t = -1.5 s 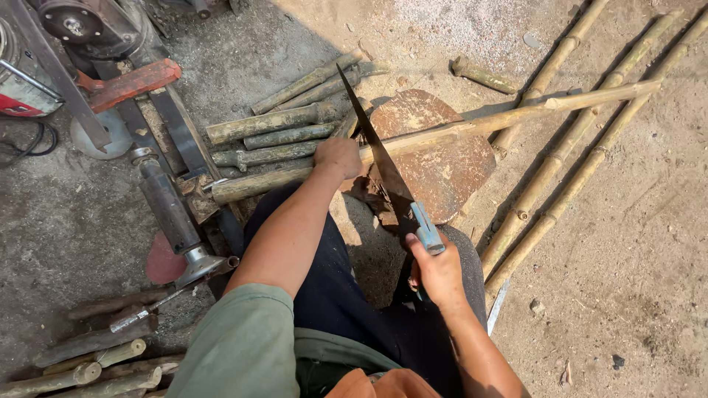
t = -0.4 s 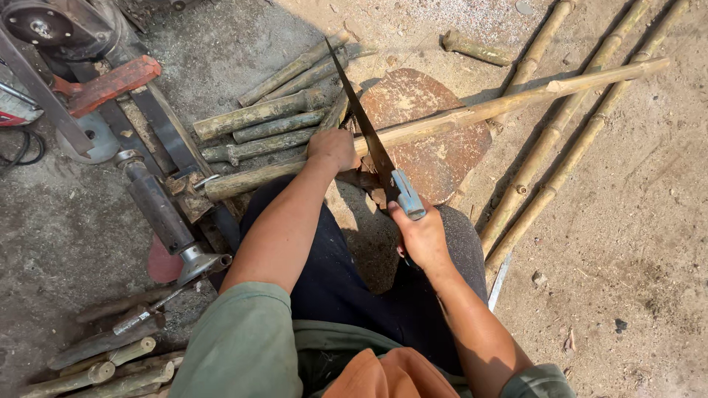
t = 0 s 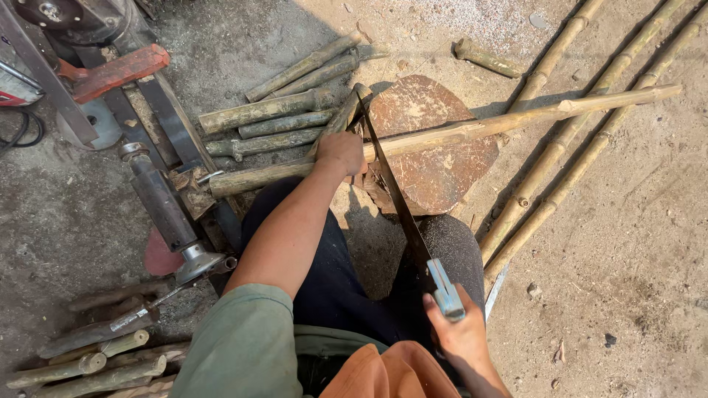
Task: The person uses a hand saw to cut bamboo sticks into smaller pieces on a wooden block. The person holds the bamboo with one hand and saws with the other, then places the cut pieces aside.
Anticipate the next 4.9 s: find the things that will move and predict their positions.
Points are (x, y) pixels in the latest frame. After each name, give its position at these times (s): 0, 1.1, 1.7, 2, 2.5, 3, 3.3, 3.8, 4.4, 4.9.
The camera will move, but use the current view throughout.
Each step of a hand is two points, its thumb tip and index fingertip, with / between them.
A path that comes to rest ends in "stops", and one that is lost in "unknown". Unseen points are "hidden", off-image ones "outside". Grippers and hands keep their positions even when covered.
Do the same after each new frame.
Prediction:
hand saw with blue handle: (408, 223) (408, 219) (398, 186) (420, 257) (403, 228) (392, 197) (404, 213) (418, 258) (417, 243) (428, 276)
right hand: (427, 300)/(434, 298) (428, 294)/(432, 293) (415, 254)/(420, 255) (438, 341)/(450, 328) (421, 309)/(427, 302) (409, 264)/(414, 266) (425, 287)/(432, 286) (435, 340)/(444, 327) (438, 316)/(443, 302) (447, 345)/(456, 323)

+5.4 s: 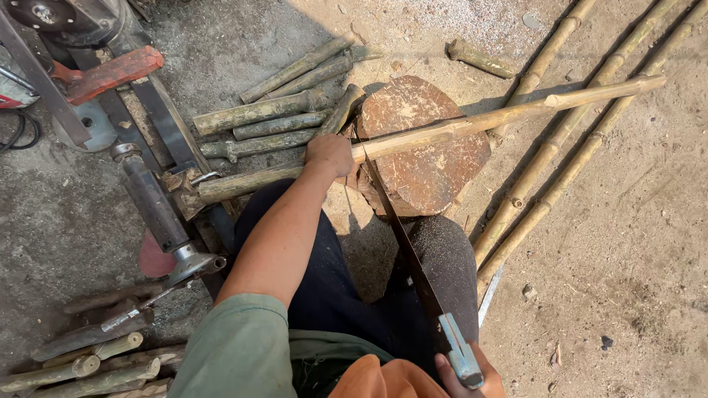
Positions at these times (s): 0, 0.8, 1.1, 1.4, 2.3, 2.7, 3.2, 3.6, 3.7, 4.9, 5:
hand saw with blue handle: (418, 276) (376, 176) (420, 275) (372, 179) (412, 244) (415, 270) (396, 247) (382, 186) (389, 204) (412, 261) (424, 279)
right hand: (440, 353)/(449, 330) (393, 234)/(399, 233) (433, 331)/(446, 314) (386, 233)/(394, 229) (431, 312)/(440, 304) (431, 339)/(444, 320) (410, 315)/(420, 310) (401, 251)/(410, 252) (406, 269)/(414, 271) (426, 329)/(436, 314) (448, 350)/(452, 332)

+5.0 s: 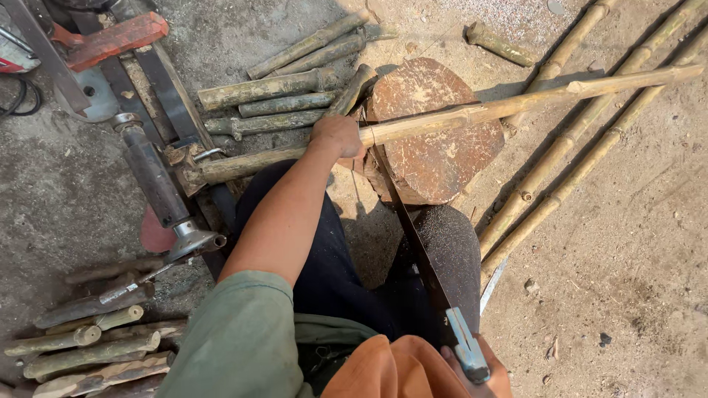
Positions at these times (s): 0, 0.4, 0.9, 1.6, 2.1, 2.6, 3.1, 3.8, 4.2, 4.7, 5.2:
hand saw with blue handle: (426, 268) (397, 178) (390, 152) (412, 234) (384, 184) (396, 154) (417, 194) (441, 240) (433, 230) (406, 160) (408, 154)
long pale bamboo pole: (454, 117) (460, 107) (456, 115) (463, 116) (445, 117) (470, 110) (469, 106) (461, 84) (470, 82) (463, 74) (469, 54)
left hand: (348, 150)/(343, 147) (355, 143)/(348, 136) (357, 145)/(352, 141) (355, 144)/(349, 142) (339, 148)/(334, 147) (357, 145)/(351, 142) (354, 132)/(351, 133) (365, 117)/(357, 110) (359, 112)/(354, 103) (357, 116)/(354, 114) (356, 114)/(346, 109)
right hand: (445, 340)/(451, 322) (409, 244)/(416, 248) (397, 210)/(410, 207) (422, 305)/(429, 303) (399, 256)/(408, 251) (405, 212)/(415, 209) (431, 255)/(443, 248) (471, 329)/(479, 312) (453, 302)/(461, 290) (423, 228)/(429, 235) (426, 222)/(431, 224)

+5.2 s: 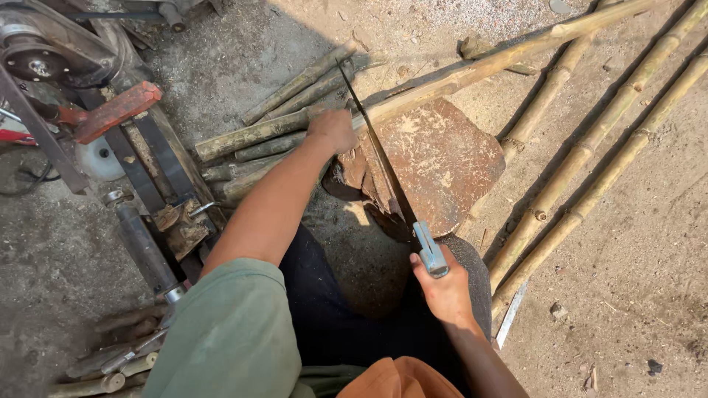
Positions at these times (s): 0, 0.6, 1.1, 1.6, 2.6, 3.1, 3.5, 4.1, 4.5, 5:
hand saw with blue handle: (395, 188) (389, 171) (471, 145) (481, 145) (467, 149) (459, 172) (424, 172) (441, 160) (422, 173) (400, 215)
long pale bamboo pole: (454, 83) (518, 72) (518, 72) (518, 72) (473, 82) (465, 169) (445, 176) (421, 171) (438, 173) (434, 167)
short cut bamboo piece: (265, 177) (268, 169) (304, 146) (394, 76) (334, 69) (282, 122) (330, 136) (316, 136) (307, 140) (309, 139)
left hand: (345, 146)/(337, 140) (345, 145)/(341, 140) (358, 162)/(337, 135) (394, 104)/(381, 94) (340, 121)/(363, 62) (277, 175)/(311, 120) (356, 184)/(369, 129) (355, 189)/(359, 127) (347, 191)/(346, 137) (344, 189)/(340, 134)
right hand: (415, 259)/(422, 259) (405, 234)/(413, 227) (443, 203)/(473, 181) (431, 204)/(458, 187) (418, 204)/(448, 188) (448, 244)/(466, 240) (412, 241)/(423, 243) (426, 234)/(438, 237) (413, 229)/(424, 233) (395, 288)/(407, 284)

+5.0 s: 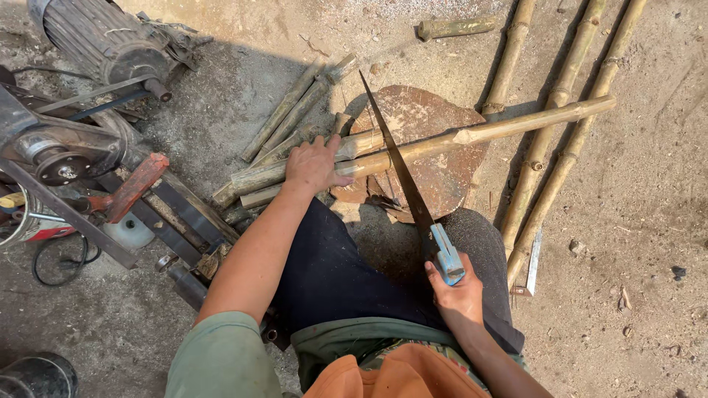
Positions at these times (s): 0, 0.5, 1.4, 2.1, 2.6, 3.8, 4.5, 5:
hand saw with blue handle: (413, 197) (402, 188) (387, 180) (380, 171) (379, 169) (377, 167) (386, 176) (403, 208)
long pale bamboo pole: (431, 145) (426, 152) (410, 142) (390, 141) (391, 141) (394, 142) (396, 131) (401, 132)
short cut bamboo piece: (310, 161) (288, 170) (197, 62) stops
left hand: (354, 187)/(335, 137) (333, 160)/(309, 143) (351, 181)/(342, 162) (344, 173)/(345, 172) (344, 174)/(345, 172) (353, 173)/(347, 165) (348, 168)/(349, 169) (349, 166)/(349, 167)
right hand: (427, 265)/(437, 257) (415, 249)/(426, 241) (408, 238)/(420, 229) (405, 240)/(415, 234) (401, 227)/(412, 220) (394, 214)/(408, 211) (409, 240)/(422, 238) (430, 281)/(444, 277)

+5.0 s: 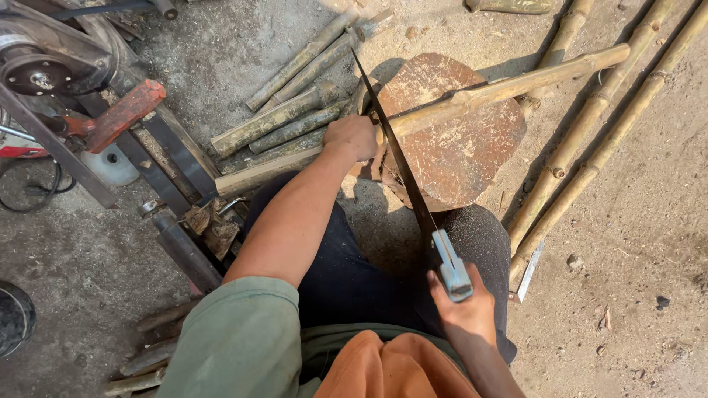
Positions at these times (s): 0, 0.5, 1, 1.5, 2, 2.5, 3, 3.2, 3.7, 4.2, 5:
hand saw with blue handle: (415, 197) (425, 223) (427, 225) (432, 235) (428, 225) (425, 225) (424, 217) (404, 176) (403, 178) (410, 202) (410, 207)
left hand: (361, 143)/(360, 144) (357, 144)/(358, 147) (365, 144)/(358, 141) (359, 143)/(354, 141) (358, 142)/(352, 140) (357, 146)/(352, 141) (362, 146)/(355, 144) (357, 145)/(351, 144) (358, 146)/(350, 145) stops
right hand: (433, 277)/(446, 274) (445, 306)/(461, 293) (444, 303)/(461, 289) (456, 321)/(468, 313) (446, 307)/(458, 299) (445, 306)/(455, 296) (447, 301)/(457, 291) (428, 249)/(439, 245) (425, 248)/(437, 243) (434, 276)/(446, 264) (431, 281)/(445, 269)

